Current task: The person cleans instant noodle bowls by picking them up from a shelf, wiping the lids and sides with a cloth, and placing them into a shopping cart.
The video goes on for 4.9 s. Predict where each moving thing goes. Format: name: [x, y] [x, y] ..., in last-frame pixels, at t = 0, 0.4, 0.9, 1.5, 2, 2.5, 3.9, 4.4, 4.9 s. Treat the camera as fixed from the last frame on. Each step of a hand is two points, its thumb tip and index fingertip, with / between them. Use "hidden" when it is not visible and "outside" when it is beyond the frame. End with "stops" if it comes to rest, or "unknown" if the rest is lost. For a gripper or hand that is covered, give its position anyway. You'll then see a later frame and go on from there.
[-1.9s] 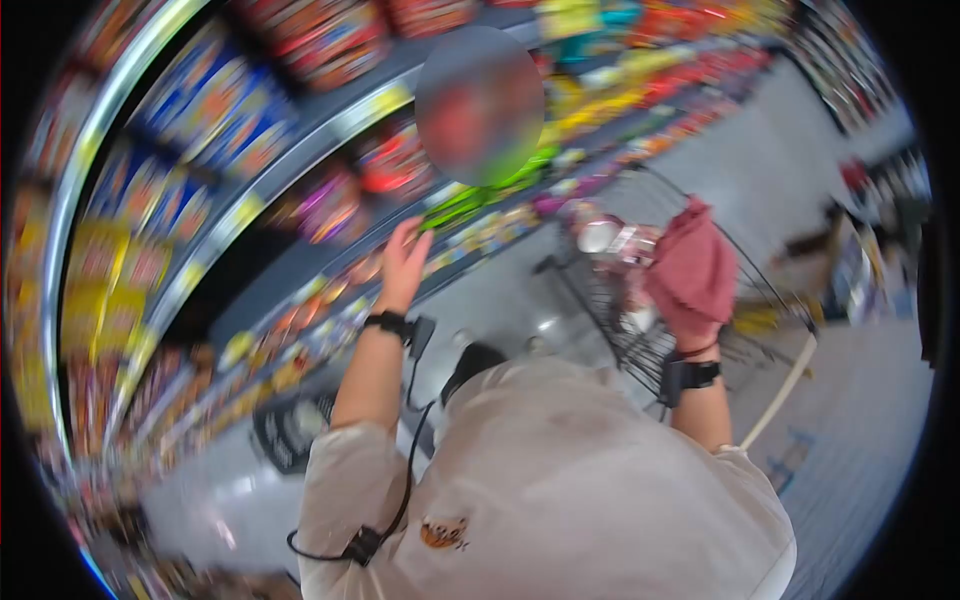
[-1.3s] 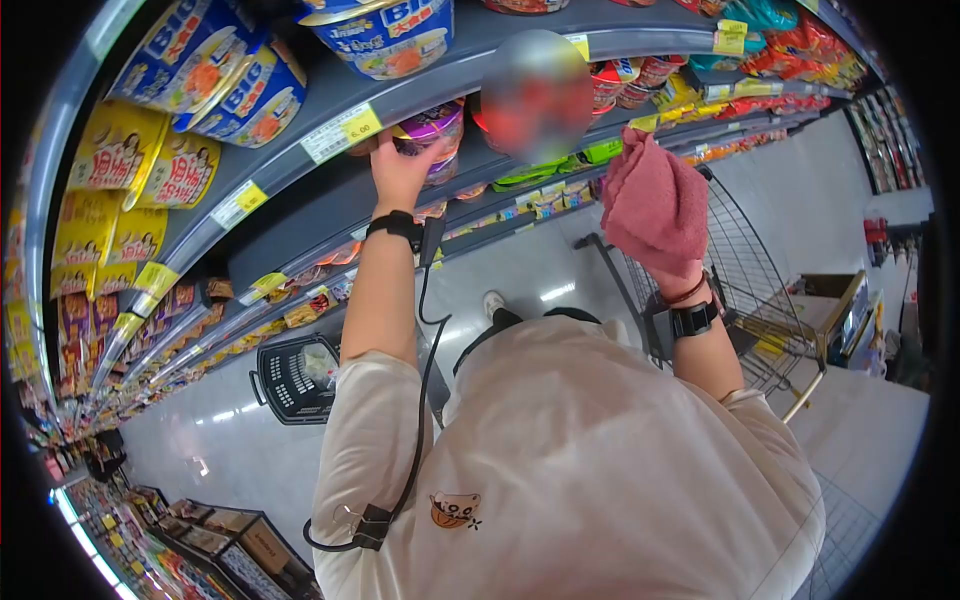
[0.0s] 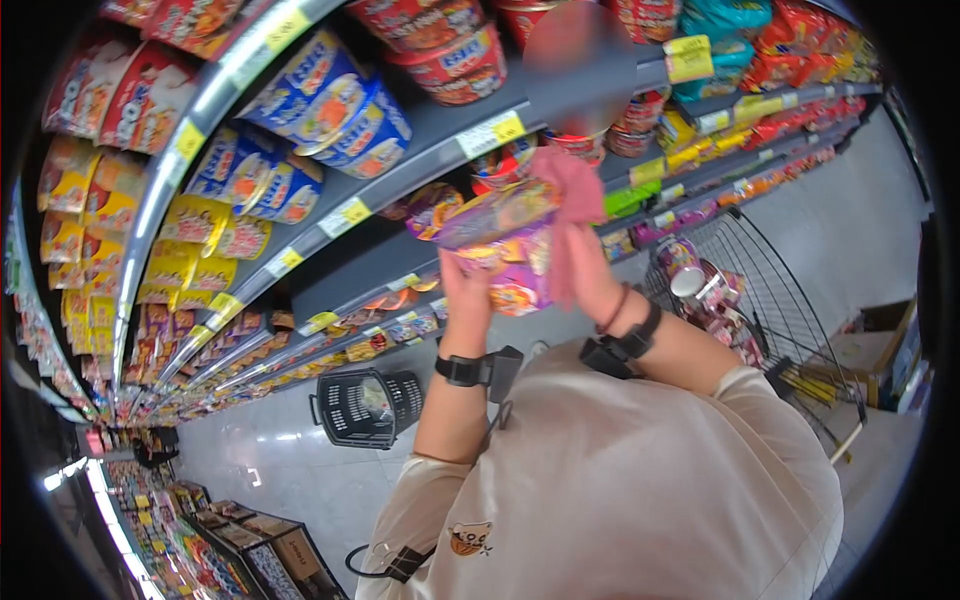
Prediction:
pink cleaning cloth: [571, 202] [623, 188] [587, 196] [585, 203] [606, 268] [612, 215] [769, 425] [790, 323] [674, 227]
purple instant noodle bowl: [502, 247] [536, 209] [503, 246] [480, 261] [509, 218] [416, 202] [753, 255] [722, 254] hidden
left hand: [471, 254]/[461, 219] [477, 199]/[485, 172] [462, 221]/[462, 178] [465, 233]/[449, 181] [561, 275]/[453, 182] [548, 250]/[424, 150] [739, 242]/[729, 255] [609, 233]/[606, 231] [421, 284]/[408, 273]
right hand: [571, 219]/[546, 208] [624, 200]/[598, 182] [584, 195]/[547, 159] [567, 199]/[539, 156] [612, 185]/[559, 170] [626, 168]/[577, 137] [777, 434]/[767, 420] [802, 329]/[798, 301] [648, 205]/[676, 161]

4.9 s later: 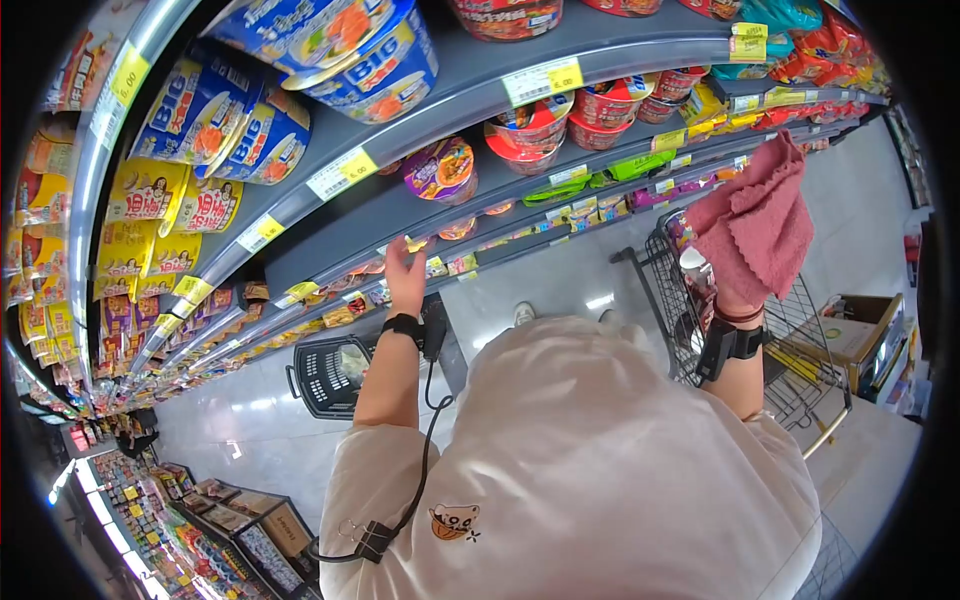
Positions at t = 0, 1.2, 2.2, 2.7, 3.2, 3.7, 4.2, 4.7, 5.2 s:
pink cleaning cloth: [753, 222] [654, 231] [784, 289] [811, 295] [822, 287] [808, 313] [839, 269] [786, 323] [796, 376]
purple instant noodle bowl: [441, 169] [563, 245] [681, 253] [723, 255] [740, 260] [770, 199] [777, 279] [721, 247] [748, 256]
left hand: [421, 249]/[404, 236] [510, 256]/[528, 198] [748, 314]/[721, 248] [796, 305]/[775, 241] [802, 293]/[783, 236] [831, 309]/[812, 212] [795, 330]/[831, 259] [750, 255]/[735, 230] [767, 246]/[742, 243]
right hand: [728, 193]/[763, 153] [633, 233]/[610, 195] [782, 305]/[778, 261] [809, 312]/[798, 273] [821, 284]/[816, 251] [816, 294]/[809, 260] [830, 288]/[839, 254] [793, 331]/[780, 323] [804, 378]/[796, 364]

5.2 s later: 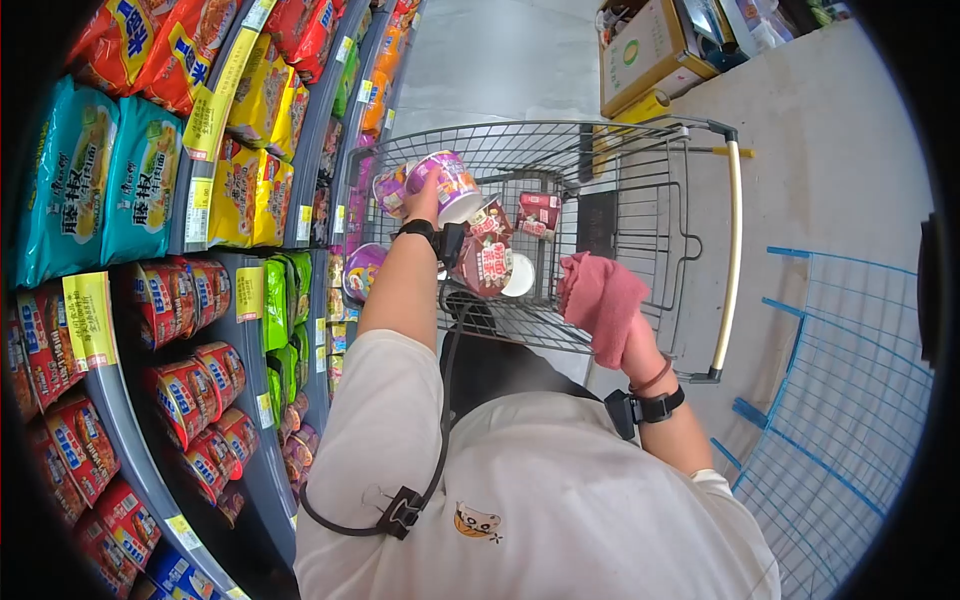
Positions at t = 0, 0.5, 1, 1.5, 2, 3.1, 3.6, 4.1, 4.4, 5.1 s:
pink cleaning cloth: [603, 300] [531, 356] [381, 425] [353, 506] [324, 529] outside outside outside outside [326, 585]
purple instant noodle bowl: [228, 504] [228, 504] [228, 504] [235, 517] [314, 546] outside outside outside outside outside
left hand: [436, 167]/[425, 187] [322, 366]/[323, 360] [251, 521]/[249, 529] [237, 516]/[219, 518] [331, 573]/[289, 566] outside outside outside outside outside
right hand: [616, 293]/[589, 279] [496, 387]/[493, 302] [378, 427]/[346, 398] [341, 501]/[326, 481] [344, 540]/[338, 537] outside outside outside outside [345, 593]/[315, 579]

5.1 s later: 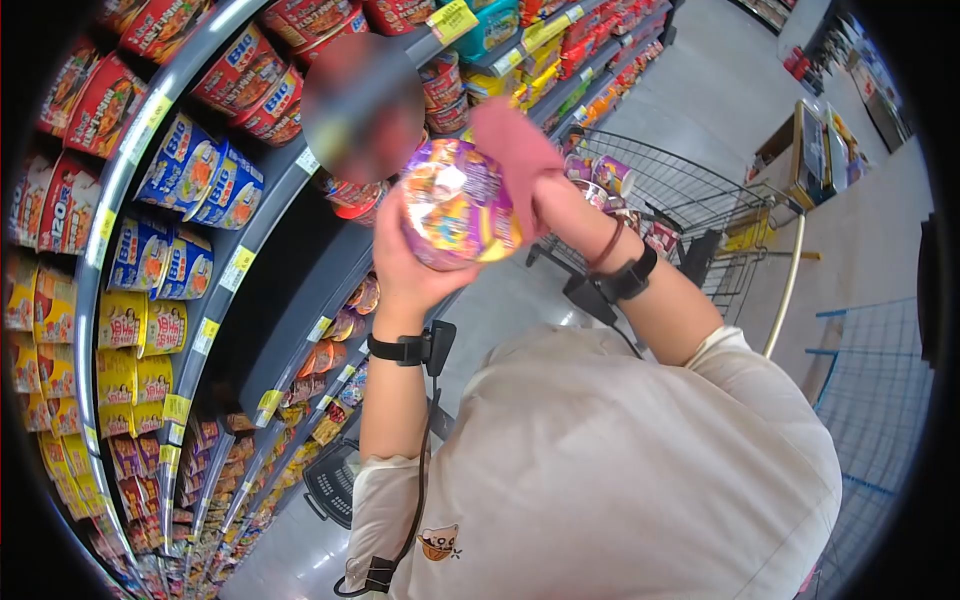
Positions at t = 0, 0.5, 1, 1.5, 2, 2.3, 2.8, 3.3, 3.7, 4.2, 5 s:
pink cleaning cloth: [514, 150] [390, 234] [417, 217] [671, 220] [687, 192] [633, 130] [478, 125] [429, 180] [428, 180] [454, 158] [529, 143]
purple instant noodle bowl: [458, 204] [393, 264] [428, 326] [519, 193] [583, 170] [574, 160] stops
red BIG instant noodle bowl: hidden hidden hidden hidden hidden hidden [351, 190] [356, 246] [385, 234] [421, 231] [459, 175]
left hand: [477, 257]/[396, 188] [450, 268]/[372, 211] [401, 336]/[378, 265] [550, 201]/[513, 162] [592, 141]/[561, 148] [478, 162]/[459, 158] [352, 167]/[336, 173] [381, 259]/[343, 266] [409, 254]/[347, 261] [358, 218]/[338, 189] [455, 197]/[425, 154]
right hand: [509, 175]/[486, 165] [412, 276]/[372, 209] [451, 252]/[432, 238] [689, 222]/[667, 210] [701, 180]/[682, 175] [612, 138]/[612, 113] [474, 99]/[453, 113] [435, 188]/[412, 179] [425, 194]/[401, 189] [454, 144]/[415, 161] [528, 150]/[500, 143]

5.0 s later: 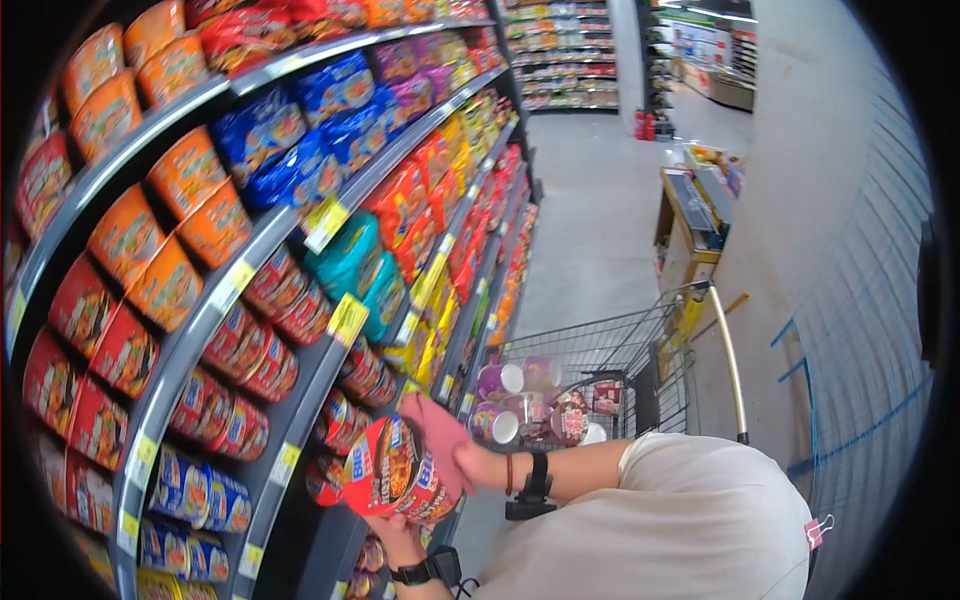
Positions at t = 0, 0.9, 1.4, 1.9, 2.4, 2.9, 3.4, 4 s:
pink cleaning cloth: [439, 432] [410, 420] [431, 394] [450, 331] [416, 376] [419, 381] [496, 361] [571, 339]
red BIG instant noodle bowl: [399, 471] [410, 468] [428, 441] [429, 389] [386, 439] [376, 428] [474, 456] [463, 399]
left hand: [397, 510]/[366, 471] [440, 489]/[376, 468] [440, 457]/[437, 447] [408, 408]/[354, 388] [343, 472]/[355, 435] [383, 447]/[344, 445] [392, 486]/[371, 453] [399, 410]/[410, 374]
right hand: [440, 441]/[418, 440] [413, 432]/[402, 425] [441, 409]/[415, 389] [452, 359]/[415, 339] [415, 384]/[392, 392] [412, 377]/[384, 385] [463, 338]/[435, 349] [557, 330]/[535, 333]

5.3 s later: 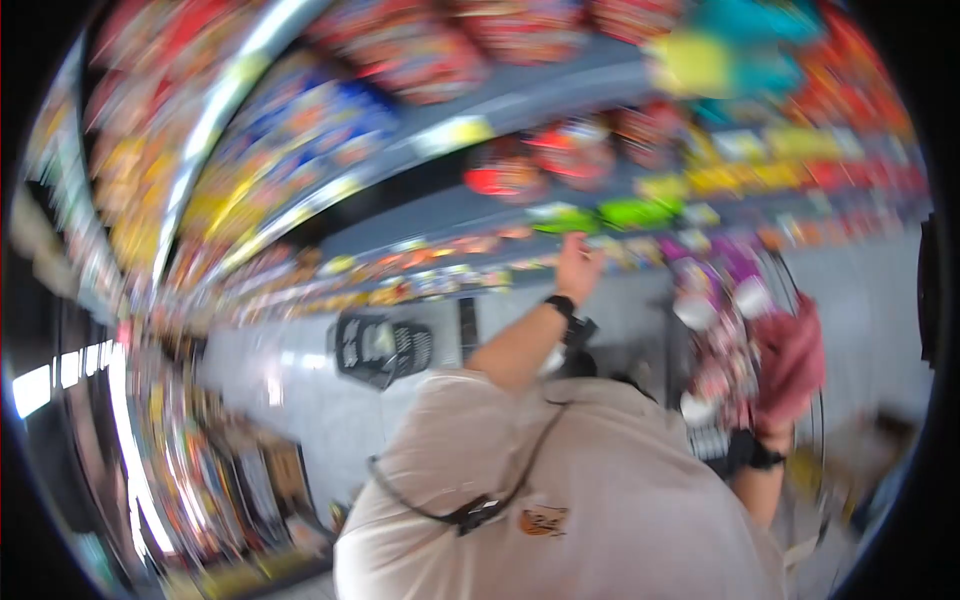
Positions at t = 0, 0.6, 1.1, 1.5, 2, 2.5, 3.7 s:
pink cleaning cloth: [789, 360] [534, 249] [558, 216] [499, 214] [346, 235] [364, 232] [340, 217]
red BIG instant noodle bowl: [504, 171] [493, 164] [432, 195] [429, 245] [347, 286] [328, 278] [265, 278]
left hand: [604, 255]/[586, 240] [511, 191]/[479, 166] [447, 225]/[420, 205] [378, 275]/[366, 259] [316, 309]/[336, 286] [296, 307]/[319, 277] [310, 300]/[254, 282]
right hand: [787, 343]/[807, 299] [531, 235]/[532, 204] [563, 207]/[549, 187] [501, 233]/[498, 237] [356, 220]/[334, 241] [353, 230]/[341, 233] [346, 244]/[332, 235]

